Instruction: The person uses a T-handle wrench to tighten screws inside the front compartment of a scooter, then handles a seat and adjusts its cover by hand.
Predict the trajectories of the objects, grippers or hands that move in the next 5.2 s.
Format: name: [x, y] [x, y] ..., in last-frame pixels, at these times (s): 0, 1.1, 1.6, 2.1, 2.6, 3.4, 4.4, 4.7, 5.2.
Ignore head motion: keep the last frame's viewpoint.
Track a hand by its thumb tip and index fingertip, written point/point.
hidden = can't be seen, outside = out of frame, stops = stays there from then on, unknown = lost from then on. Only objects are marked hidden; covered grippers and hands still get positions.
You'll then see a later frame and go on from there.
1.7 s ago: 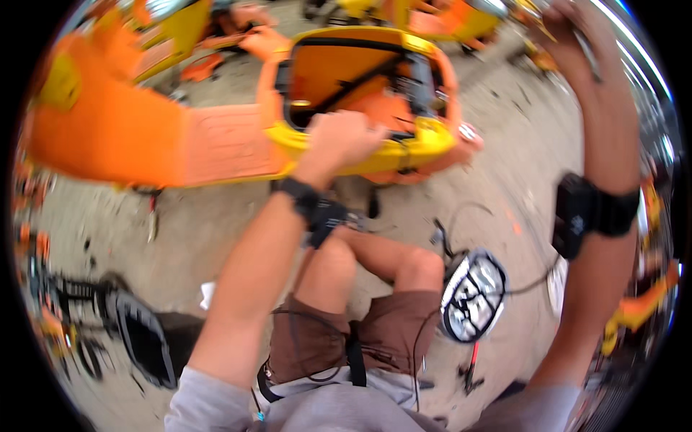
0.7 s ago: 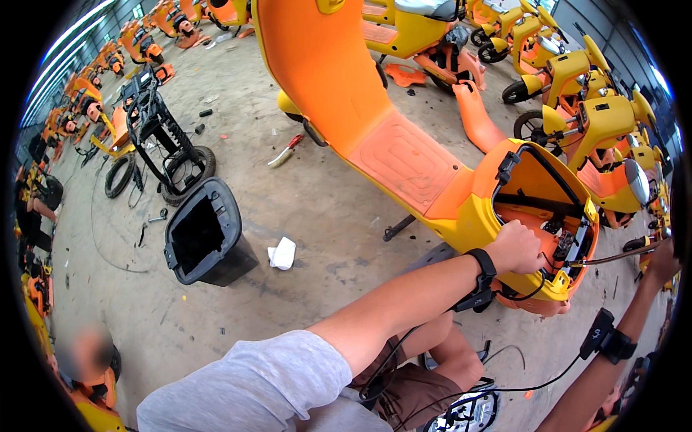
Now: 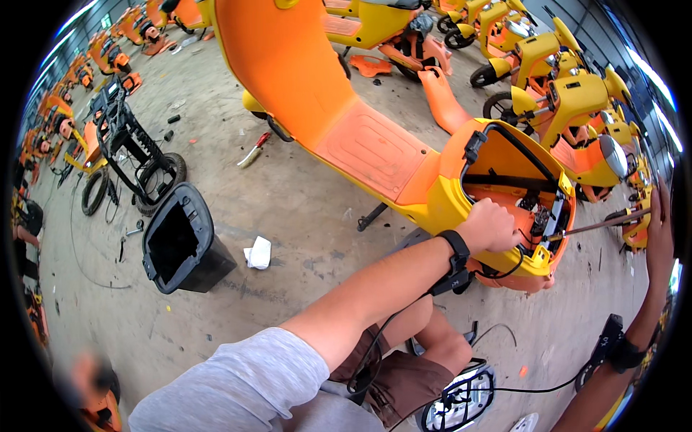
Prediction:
metal T-handle wrench: [619, 220] [620, 223] [624, 217] [611, 187] [620, 235] [622, 240] [621, 243] [615, 246] [623, 251]
left hand: [513, 235]/[492, 235] [509, 234]/[484, 232] [512, 234]/[486, 231] [510, 238]/[486, 231] [508, 234]/[485, 228] [504, 223]/[482, 221] [503, 222]/[482, 220] [503, 223]/[482, 221] [507, 230]/[483, 224]
right hand: [653, 202]/[659, 182] [642, 230]/[639, 172] [645, 207]/[651, 167] [635, 171]/[623, 155] [658, 226]/[658, 200] [636, 219]/[655, 213] [635, 224]/[657, 219] [637, 232]/[660, 220] [648, 241]/[649, 239]

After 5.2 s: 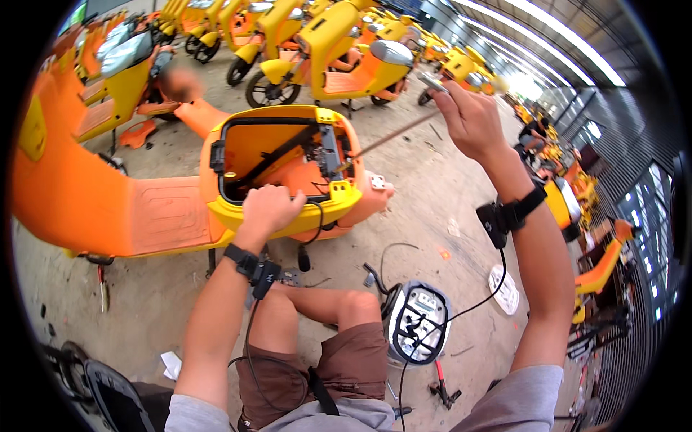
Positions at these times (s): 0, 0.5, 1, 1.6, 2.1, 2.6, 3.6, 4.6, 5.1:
metal T-handle wrench: [411, 125] [376, 119] [377, 133] stops
right hand: [434, 96]/[438, 93] [376, 62]/[403, 78] [368, 64]/[397, 82] [375, 69]/[401, 80] [381, 53]/[398, 55] [384, 59]/[400, 62] [370, 63]/[390, 62] [375, 62]/[394, 61] [390, 54]/[407, 59]

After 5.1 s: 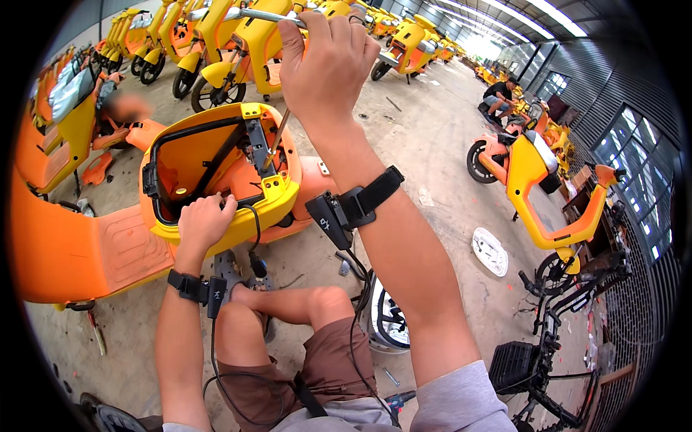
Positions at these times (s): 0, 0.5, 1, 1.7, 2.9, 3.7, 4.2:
metal T-handle wrench: [285, 117] [285, 116] [292, 108] [298, 77] [304, 96] [278, 121] [272, 107]
right hand: [280, 26]/[305, 26] [281, 28]/[303, 23] [293, 18]/[312, 18] [295, 29]/[294, 49] [336, 20]/[350, 7] [264, 37]/[271, 26] [273, 19]/[289, 24]

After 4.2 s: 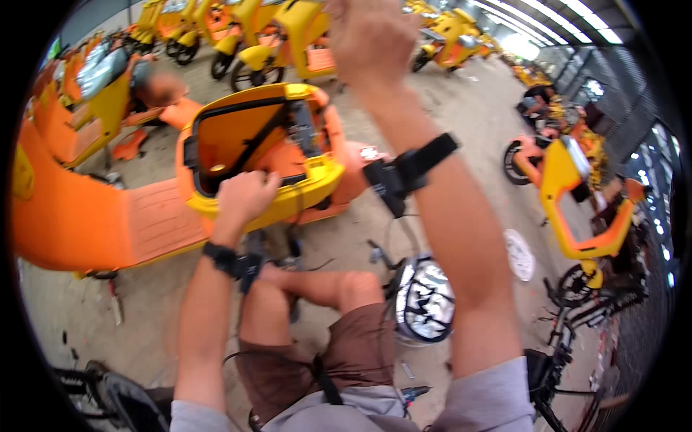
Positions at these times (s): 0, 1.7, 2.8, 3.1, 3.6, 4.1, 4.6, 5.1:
metal T-handle wrench: [328, 84] [351, 72] [332, 56] [336, 42] [363, 57] [352, 66] [369, 91] [328, 93]
right hand: outside/[346, 5] [346, 17]/[348, 15] [316, 11]/[315, 34] [336, 5]/[334, 34] [379, 1]/outside [370, 12]/[347, 24] [426, 30]/[407, 16] outside

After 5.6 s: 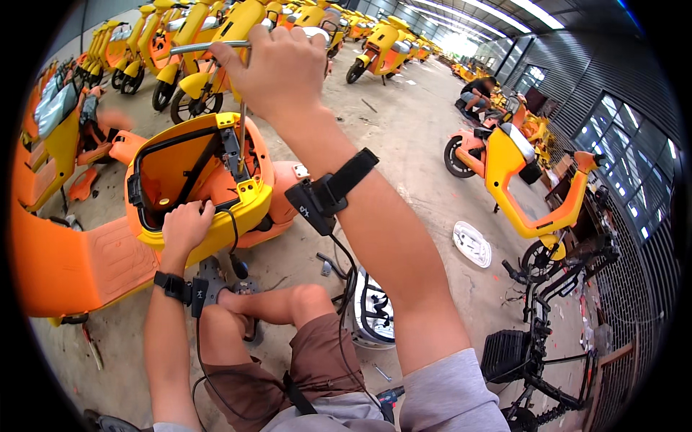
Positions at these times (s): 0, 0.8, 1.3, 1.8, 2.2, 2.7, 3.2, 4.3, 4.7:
metal T-handle wrench: [243, 110] [246, 107] [245, 107] [244, 107] [245, 108] [247, 105] [259, 98] [260, 91] [256, 106]
left hand: [209, 203]/[201, 213] [209, 202]/[202, 212] [210, 201]/[200, 215] [209, 201]/[199, 216] [208, 202]/[200, 214] [209, 202]/[202, 212] [210, 203]/[202, 213] [219, 200]/[209, 217] [223, 203]/[211, 220]
right hand: [215, 53]/[258, 49] [216, 54]/[258, 63] [212, 50]/[261, 55] [210, 52]/[258, 59] [212, 51]/[259, 59] [217, 53]/[259, 61] [251, 38]/[281, 52] [272, 46]/[259, 71] [278, 53]/[256, 78]

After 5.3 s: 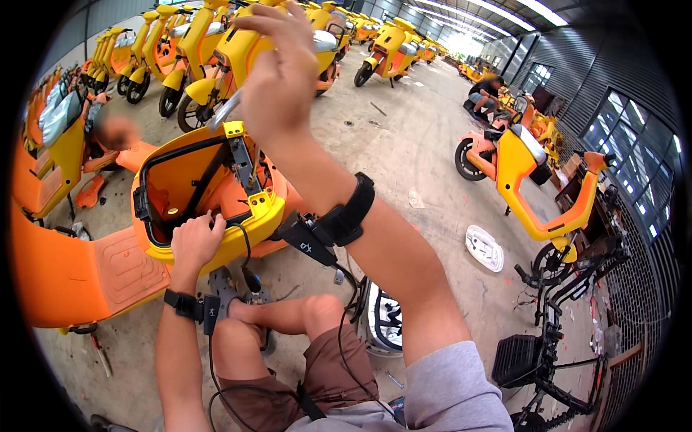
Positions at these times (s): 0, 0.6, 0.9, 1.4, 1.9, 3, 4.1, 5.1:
metal T-handle wrench: [232, 104] [257, 99] [264, 113] [258, 124] [293, 108] [251, 113] [265, 113] [268, 119]
left hand: [218, 217]/[210, 223] [218, 216]/[210, 227] [216, 218]/[209, 229] [262, 173]/[249, 167] [262, 176]/[256, 171] [252, 180]/[248, 170] [261, 180]/[256, 168] [260, 178]/[254, 170]
right hand: [259, 49]/[239, 24] [268, 81]/[268, 44] [263, 51]/[275, 35] [250, 53]/[263, 39] [288, 138]/[290, 111] [246, 147]/[245, 136] [251, 143]/[253, 135] [248, 150]/[253, 138]

